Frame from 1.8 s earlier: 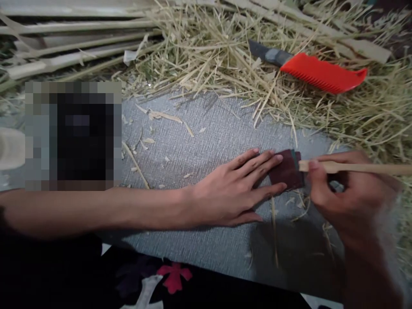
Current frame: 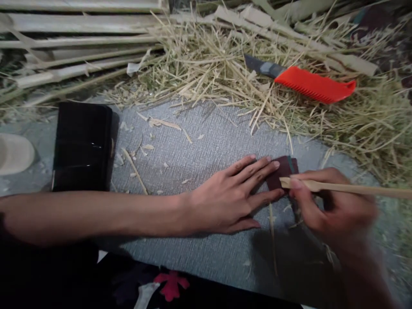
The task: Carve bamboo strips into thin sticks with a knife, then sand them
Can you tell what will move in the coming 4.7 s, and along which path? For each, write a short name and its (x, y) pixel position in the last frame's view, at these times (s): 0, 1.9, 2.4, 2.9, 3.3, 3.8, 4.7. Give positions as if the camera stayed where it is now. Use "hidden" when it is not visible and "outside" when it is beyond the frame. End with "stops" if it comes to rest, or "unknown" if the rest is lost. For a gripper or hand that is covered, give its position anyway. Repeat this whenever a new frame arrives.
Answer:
thin flat bamboo stick: (348, 189) hidden hidden (401, 132) (386, 158) (355, 188) (354, 180)

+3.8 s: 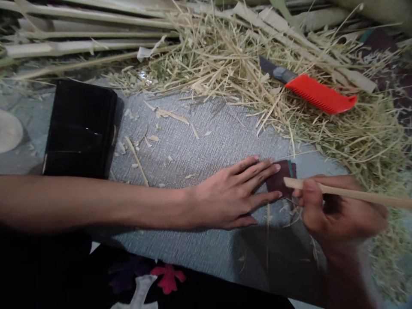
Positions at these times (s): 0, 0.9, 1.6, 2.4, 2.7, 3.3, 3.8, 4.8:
thin flat bamboo stick: (349, 194) (348, 187) (347, 195) (340, 186) (342, 181) (341, 202) (340, 197) (343, 188)

